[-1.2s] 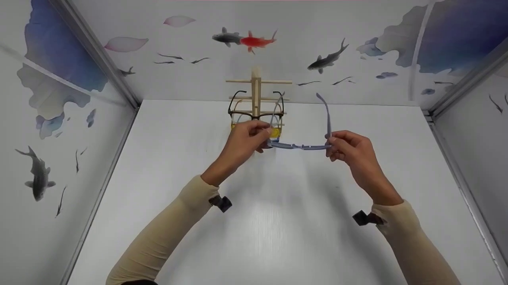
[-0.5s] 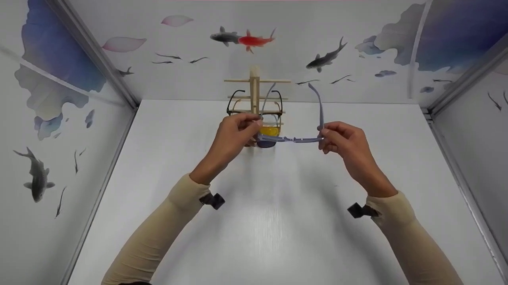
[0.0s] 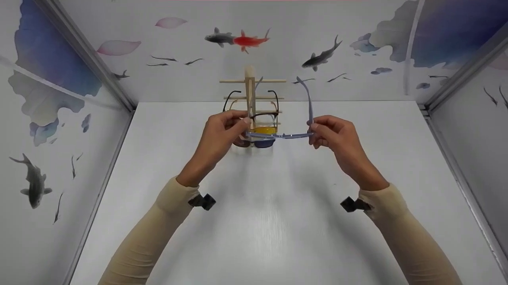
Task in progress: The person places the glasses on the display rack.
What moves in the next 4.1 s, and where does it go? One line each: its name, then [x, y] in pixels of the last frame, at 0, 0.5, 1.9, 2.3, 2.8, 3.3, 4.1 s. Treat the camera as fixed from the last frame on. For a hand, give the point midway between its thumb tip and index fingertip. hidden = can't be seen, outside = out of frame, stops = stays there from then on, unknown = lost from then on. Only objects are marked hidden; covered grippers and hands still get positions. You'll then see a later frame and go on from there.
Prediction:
blue-gray framed glasses: [279, 136] [272, 135] [259, 123] [255, 115] [253, 109] [251, 105] [251, 100]
left hand: [254, 119] [246, 119] [235, 108] [231, 101] [230, 97] [229, 94] [230, 92]
right hand: [313, 128] [306, 125] [292, 113] [289, 107] [285, 101] [283, 99] [283, 96]

